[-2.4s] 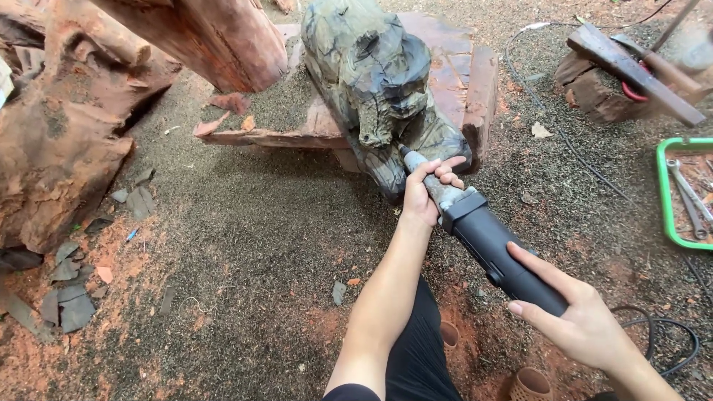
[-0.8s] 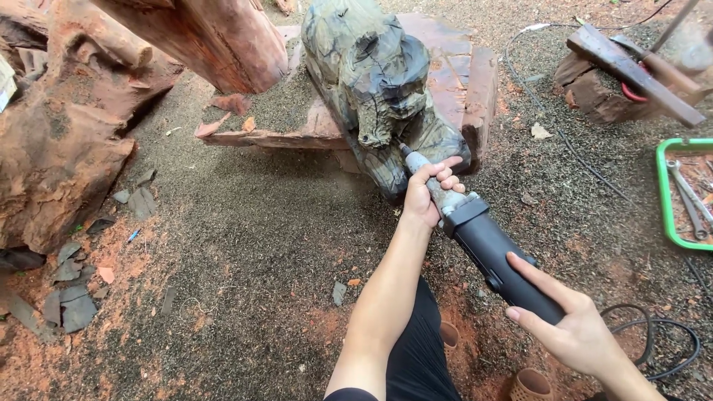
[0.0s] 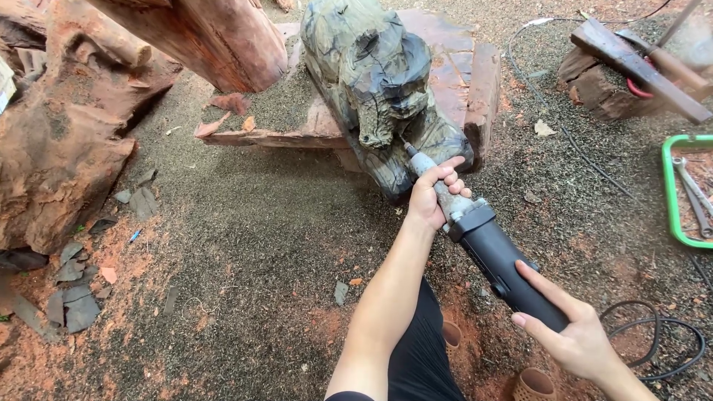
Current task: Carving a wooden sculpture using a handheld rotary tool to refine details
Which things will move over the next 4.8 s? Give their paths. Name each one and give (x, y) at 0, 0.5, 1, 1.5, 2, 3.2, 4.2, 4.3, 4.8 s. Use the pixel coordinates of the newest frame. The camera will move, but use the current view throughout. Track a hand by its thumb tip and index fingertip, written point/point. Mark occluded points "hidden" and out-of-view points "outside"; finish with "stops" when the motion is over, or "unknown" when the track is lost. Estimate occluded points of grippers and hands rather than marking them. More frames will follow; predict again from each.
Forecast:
black and silver rotary grinder: (486, 241) (484, 241) (486, 242) (515, 220) (504, 221) (507, 224) (541, 247) (564, 229) (532, 185)
left hand: (446, 169)/(460, 156) (448, 170)/(461, 157) (456, 171)/(462, 155) (457, 156)/(471, 137) (449, 154)/(467, 137) (454, 156)/(469, 138) (493, 165)/(499, 140) (485, 147)/(497, 132) (449, 134)/(458, 131)
right hand: (519, 324)/(518, 264) (518, 324)/(519, 266) (512, 331)/(517, 273) (581, 303)/(565, 237) (555, 307)/(550, 245) (556, 312)/(553, 251) (595, 344)/(589, 256) (652, 321)/(659, 241) (606, 244)/(584, 180)

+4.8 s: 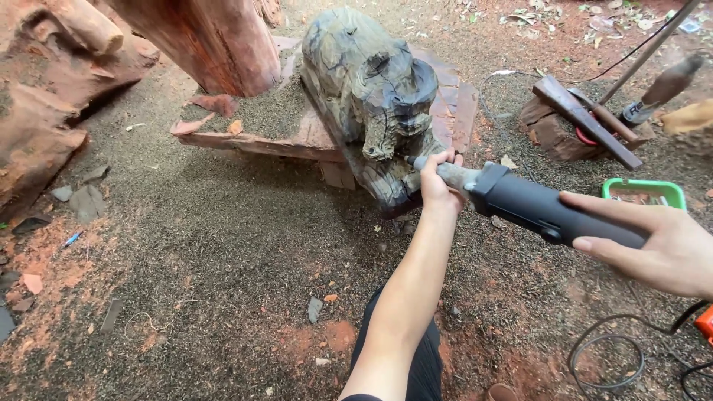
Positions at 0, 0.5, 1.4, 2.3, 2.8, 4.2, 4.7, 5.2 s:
black and silver rotary grinder: (517, 202) (511, 203) (518, 213) (518, 221) (519, 225) stops
left hand: (443, 154)/(449, 152) (442, 153)/(443, 147) (452, 162)/(454, 149) stops
right hand: (584, 250)/(564, 197) (576, 256)/(560, 201) (580, 270)/(577, 221) (578, 284)/(579, 231) (575, 288)/(576, 238) (574, 287)/(572, 236) (570, 290)/(568, 239) (565, 293)/(566, 243)

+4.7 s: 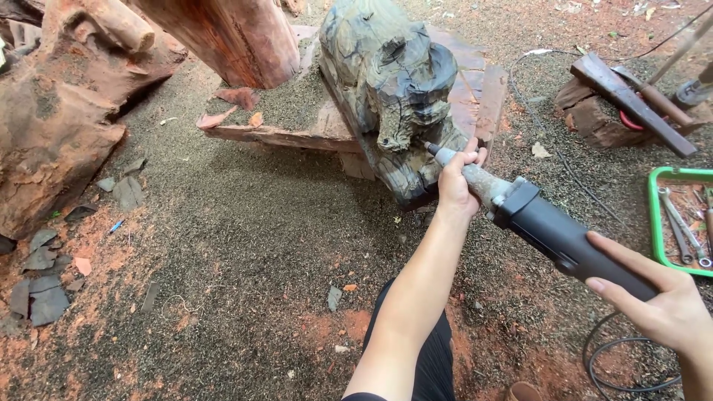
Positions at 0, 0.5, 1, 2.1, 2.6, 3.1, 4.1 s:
black and silver rotary grinder: (536, 221) (535, 223) (539, 221) (567, 271) (492, 238) (512, 254) (517, 243)
left hand: (470, 158)/(473, 141) (472, 158)/(474, 142) (471, 160)/(473, 145) (525, 171)/(535, 157) (522, 173)/(530, 162) (487, 182)/(493, 177) (477, 160)/(478, 147)

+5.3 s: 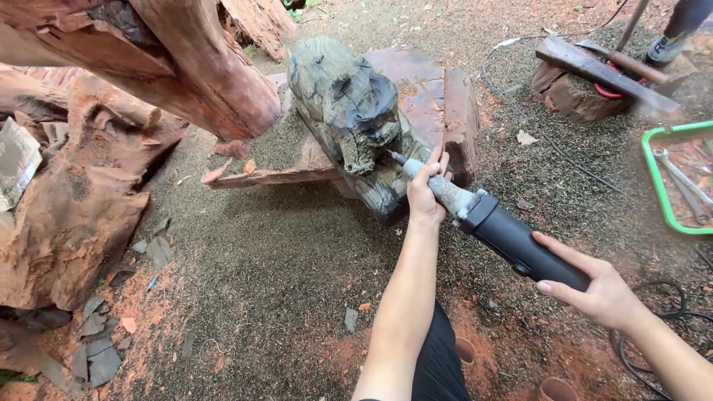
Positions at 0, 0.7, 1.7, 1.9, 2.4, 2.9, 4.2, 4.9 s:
right hand: (544, 291)/(537, 235) (542, 292)/(536, 237) (533, 292)/(528, 238) (530, 293)/(528, 238) (527, 294)/(526, 240) (518, 297)/(522, 245) stops

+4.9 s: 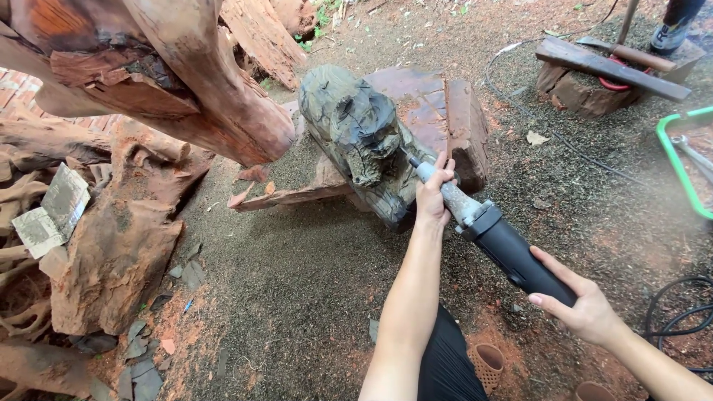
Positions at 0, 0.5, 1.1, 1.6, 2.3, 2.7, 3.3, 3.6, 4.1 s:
right hand: (533, 303)/(533, 247) (534, 300)/(532, 247) (530, 298)/(531, 245) (519, 297)/(522, 244) (517, 299)/(520, 247) (511, 300)/(516, 248) (513, 301)/(516, 248) (521, 299)/(522, 245) (523, 296)/(524, 242)

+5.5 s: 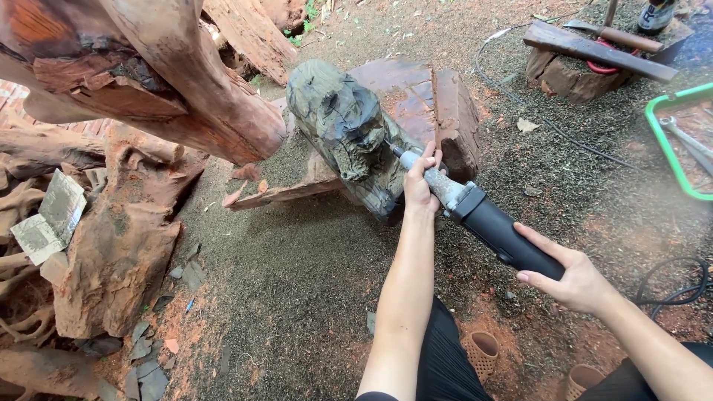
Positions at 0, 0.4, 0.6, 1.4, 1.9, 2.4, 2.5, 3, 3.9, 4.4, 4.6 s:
black and silver rotary grinder: (482, 217) (483, 217) (483, 217) (491, 205) (491, 206) (491, 208) (492, 208) (487, 207) (484, 210) (484, 209) (490, 220)
left hand: (429, 163)/(432, 145) (428, 164)/(433, 145) (427, 164)/(432, 145) (426, 163)/(430, 147) (427, 161)/(429, 148) (429, 159)/(429, 150) (429, 159)/(430, 149) (428, 159)/(431, 147) (429, 158)/(432, 149) (431, 154)/(434, 148) (459, 148)/(462, 146)
right hand: (523, 278)/(517, 224) (527, 278)/(519, 223) (528, 277)/(520, 222) (547, 258)/(533, 205) (546, 259)/(532, 205) (542, 263)/(530, 209) (541, 263)/(530, 208) (535, 264)/(526, 209) (529, 267)/(522, 212) (527, 268)/(521, 214) (519, 288)/(519, 225)

